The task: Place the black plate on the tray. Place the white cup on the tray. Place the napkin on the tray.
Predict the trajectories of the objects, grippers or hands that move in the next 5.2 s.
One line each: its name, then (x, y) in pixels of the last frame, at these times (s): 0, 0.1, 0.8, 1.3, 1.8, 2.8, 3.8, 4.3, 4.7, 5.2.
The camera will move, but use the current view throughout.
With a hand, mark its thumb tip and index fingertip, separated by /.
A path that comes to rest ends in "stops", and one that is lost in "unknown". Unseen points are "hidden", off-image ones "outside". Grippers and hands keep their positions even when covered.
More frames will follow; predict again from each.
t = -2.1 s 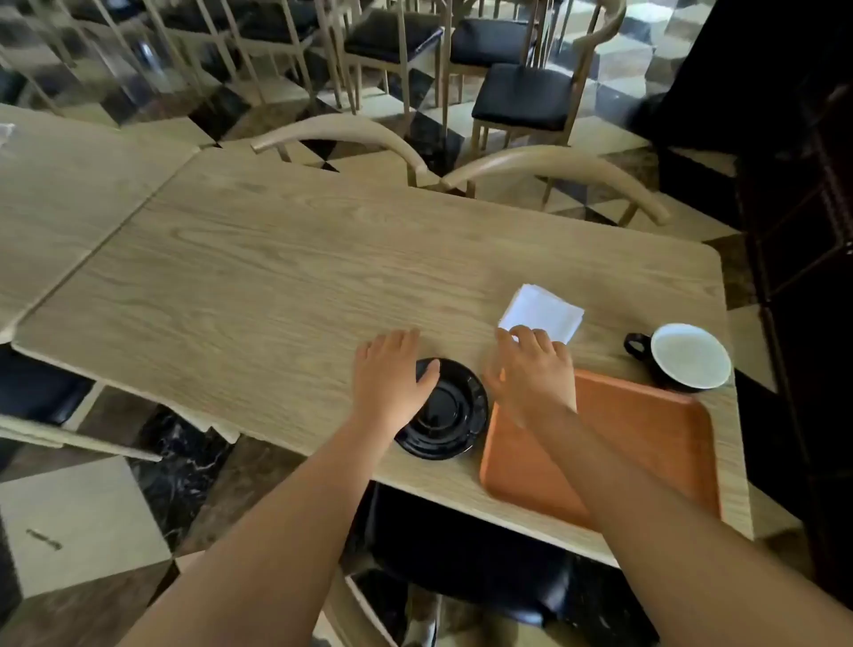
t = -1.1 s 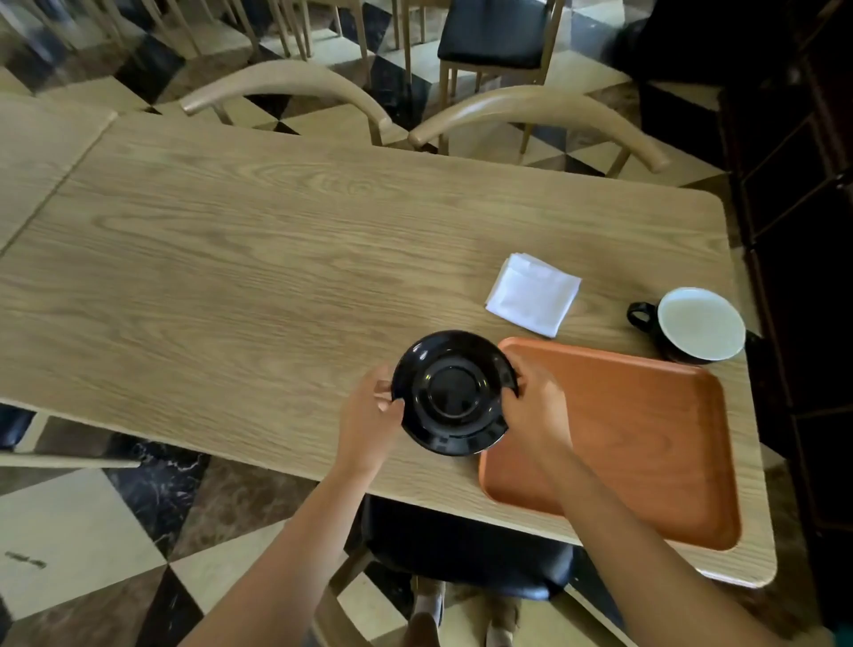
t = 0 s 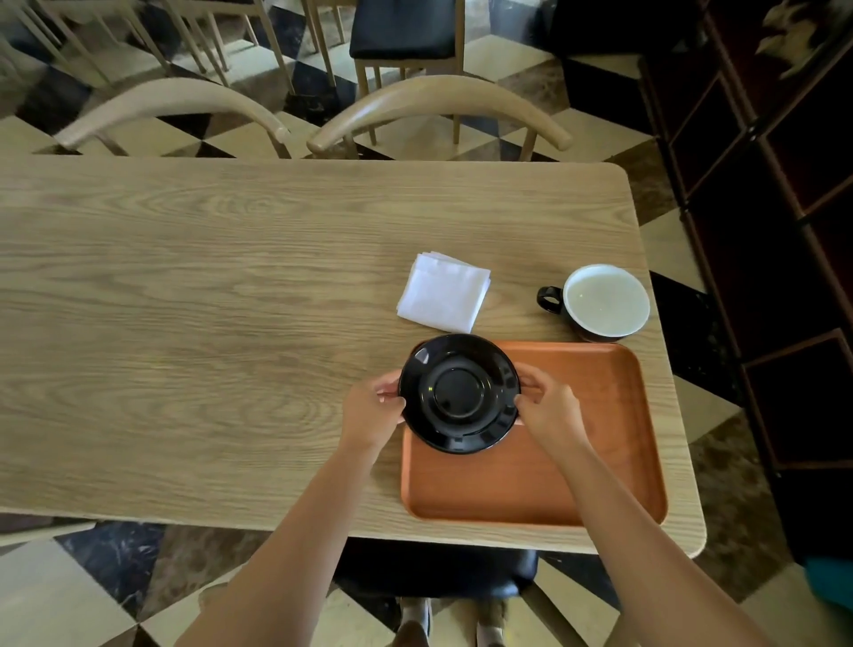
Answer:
white cup with black exterior and handle: (605, 303) (605, 303) (605, 303) (606, 303) (617, 355) (610, 363) stops
folded white napkin: (444, 292) (444, 292) (444, 292) (444, 292) (444, 292) (444, 292) (447, 292) (450, 277) (493, 296) (600, 467)
left hand: (397, 404)/(412, 366) (396, 403)/(409, 365) (542, 340)/(548, 296) (576, 332)/(570, 302) (591, 388)/(572, 363) (582, 404)/(571, 361) (421, 294)/(414, 296) (435, 271)/(437, 270) (450, 304)/(459, 289) (551, 470)/(555, 464)
right hand: (523, 399)/(507, 365) (522, 399)/(505, 365) (630, 346)/(635, 308) (620, 350)/(627, 331) (637, 396)/(640, 381) (630, 408)/(636, 391) (462, 312)/(463, 278) (471, 288)/(473, 267) (537, 300)/(535, 272) (640, 482)/(628, 447)

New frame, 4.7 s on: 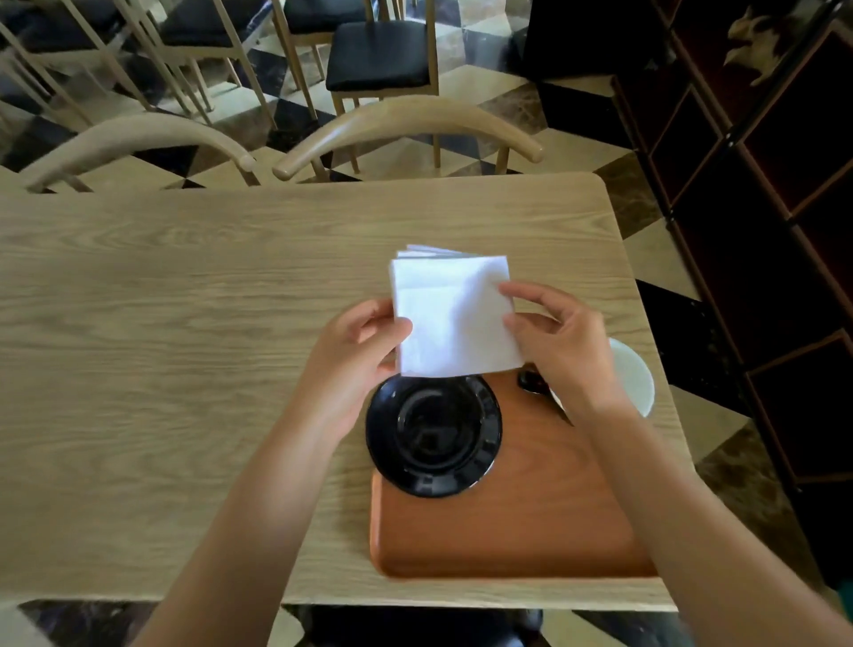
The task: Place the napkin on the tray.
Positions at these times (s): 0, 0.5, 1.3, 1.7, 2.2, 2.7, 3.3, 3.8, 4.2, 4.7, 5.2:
black saucer plate: (435, 430) (435, 430) (435, 430) (435, 430) (435, 430) (433, 432) (434, 455) stops
white cup with black exterior and handle: (616, 382) (616, 382) (616, 382) (616, 382) (616, 382) (616, 382) (616, 382) (616, 382) (597, 384) (570, 391) (572, 394)
folded white napkin: (453, 313) (591, 507) (596, 512) (596, 515) stops
left hand: (407, 325)/(415, 308) (537, 514)/(540, 507) (558, 548)/(559, 509) (559, 551)/(561, 505) (505, 547)/(497, 483) (433, 546)/(421, 486) (433, 579)/(422, 513) (503, 490)/(486, 428) (563, 436)/(551, 401) (542, 436)/(526, 415) (570, 509)/(563, 451)
right hand: (506, 315)/(501, 285) (643, 522)/(625, 481) (637, 541)/(632, 503) (632, 544)/(622, 498) (570, 517)/(553, 478) (491, 511)/(478, 476) (492, 541)/(481, 505) (565, 457)/(559, 421) (632, 439)/(634, 407) (602, 454)/(608, 424) (628, 505)/(636, 450)

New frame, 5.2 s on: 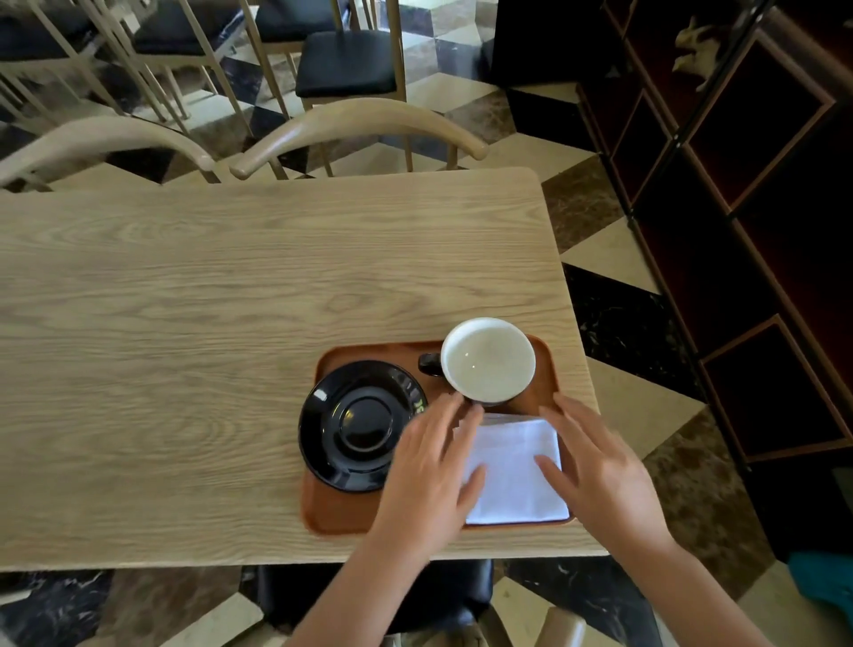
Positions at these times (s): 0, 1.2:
folded white napkin: (512, 468) (482, 463)
left hand: (480, 461)/(475, 410) (473, 521)/(478, 470)
right hand: (538, 460)/(544, 410) (509, 524)/(507, 460)

